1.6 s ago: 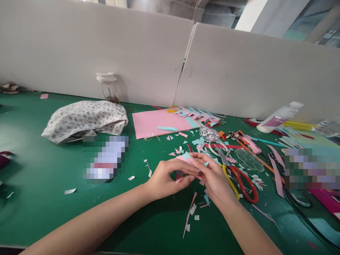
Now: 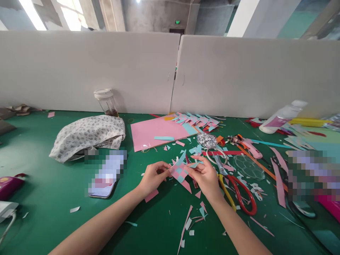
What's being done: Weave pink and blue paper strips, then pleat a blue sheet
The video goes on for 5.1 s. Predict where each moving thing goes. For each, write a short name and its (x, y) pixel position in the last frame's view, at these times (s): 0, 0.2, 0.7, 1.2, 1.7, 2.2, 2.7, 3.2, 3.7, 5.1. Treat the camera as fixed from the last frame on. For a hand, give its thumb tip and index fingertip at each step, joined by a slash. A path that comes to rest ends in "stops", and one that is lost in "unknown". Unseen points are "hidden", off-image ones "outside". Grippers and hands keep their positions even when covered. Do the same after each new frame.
woven pink and blue paper piece: (181, 171) (182, 171) (174, 176) (173, 174) (171, 172) (249, 154) (239, 176) (236, 178) (227, 178) (138, 127)
left hand: (174, 169)/(173, 171) (174, 167)/(171, 171) (170, 162)/(169, 164) (169, 162)/(161, 162) (169, 163)/(157, 163) (167, 194)/(165, 194) (186, 213)/(188, 186) (175, 212)/(181, 191) (194, 231)/(195, 211) (160, 130)/(159, 131)
right hand: (187, 166)/(192, 158) (191, 164)/(195, 159) (188, 173)/(188, 176) (196, 170)/(194, 175) (188, 167)/(193, 157) (264, 162)/(274, 163) (252, 183)/(257, 179) (255, 192)/(260, 191) (250, 190)/(254, 189) unknown

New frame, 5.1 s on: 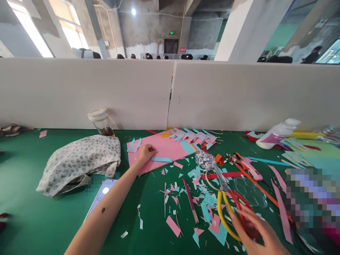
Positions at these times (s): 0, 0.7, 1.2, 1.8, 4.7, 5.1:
light blue paper strip: (161, 159) (165, 165) (200, 245) hidden (170, 238) (169, 237)
bunch of pink and orange paper strips: (280, 203) (280, 203) (280, 203) (280, 203) hidden (276, 213)
thin dark red ruler: (191, 200) (191, 200) (191, 200) (193, 217) (198, 246) (198, 246)
left hand: (156, 151)/(155, 151) (156, 150)/(155, 150) (165, 157)/(163, 153) (171, 198)/(169, 199) (164, 250)/(165, 212) (164, 248)/(165, 212)

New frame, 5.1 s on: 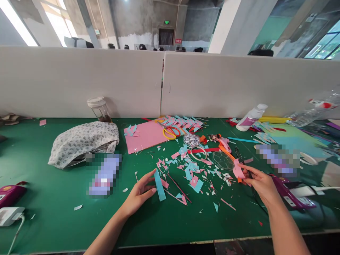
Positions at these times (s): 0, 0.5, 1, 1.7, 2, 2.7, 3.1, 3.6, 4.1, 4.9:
light blue paper strip: (159, 186) (159, 185) (159, 186) (166, 175) (169, 170) hidden hidden hidden hidden hidden
bunch of pink and orange paper strips: (237, 169) (239, 167) (249, 159) (169, 170) (159, 174) (148, 128) (146, 130) stops
thin dark red ruler: (179, 188) (179, 188) (179, 188) hidden hidden (173, 179) (186, 144) (168, 151) (153, 167) (163, 160)
pile of pink and blue paper scraps: (193, 177) (193, 177) (193, 177) (193, 177) (193, 177) (193, 177) (193, 177) (193, 177) (188, 184) (187, 184)
left hand: (155, 188)/(156, 170) (155, 187)/(157, 170) (156, 187)/(157, 170) (172, 175)/(177, 174) (168, 162)/(170, 167) (150, 139)/(149, 130) (142, 159)/(142, 153) (139, 158)/(139, 151) (136, 154)/(138, 150) (133, 181)/(133, 178)
right hand: (244, 178)/(238, 165) (245, 173)/(241, 166) (244, 168)/(233, 163) (173, 193)/(159, 188) (173, 199)/(162, 192) (172, 185)/(173, 183) (189, 147)/(188, 149) (174, 152)/(171, 153) (162, 158)/(157, 162) (174, 156)/(169, 158)

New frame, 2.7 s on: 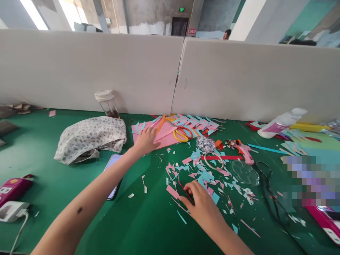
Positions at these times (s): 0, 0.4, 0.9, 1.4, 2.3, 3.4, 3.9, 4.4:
thin dark red ruler: (185, 191) (201, 150) (180, 157) (162, 174) (175, 166) (135, 183) (170, 183) (204, 182)
pile of pink and blue paper scraps: (206, 183) (206, 183) (206, 183) (200, 196) (199, 195) (200, 193) (210, 194) (219, 196)
left hand: (161, 142)/(159, 131) (150, 163)/(151, 156) (147, 161)/(147, 154) (144, 158)/(147, 152) (140, 189)/(140, 185) (122, 228)/(128, 227) (134, 221)/(139, 220) (205, 228)/(208, 210)
right hand: (183, 197)/(185, 195) (204, 154)/(203, 155) (186, 158)/(182, 158) (172, 164)/(166, 167) (187, 163)/(180, 164) (148, 177)/(145, 183) unknown

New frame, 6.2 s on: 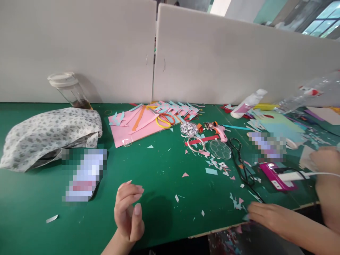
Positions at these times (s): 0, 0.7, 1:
thin dark red ruler: hidden (197, 216) (234, 194)

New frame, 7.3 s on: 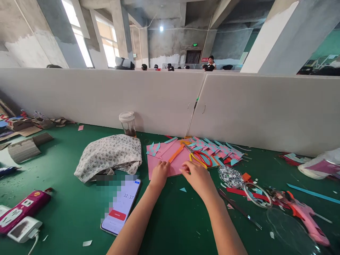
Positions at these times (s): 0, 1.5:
woven pink and blue paper piece: (154, 149) (174, 160)
left hand: (165, 168)/(169, 167) (173, 169)/(174, 162)
right hand: (183, 168)/(181, 167) (178, 178)/(177, 165)

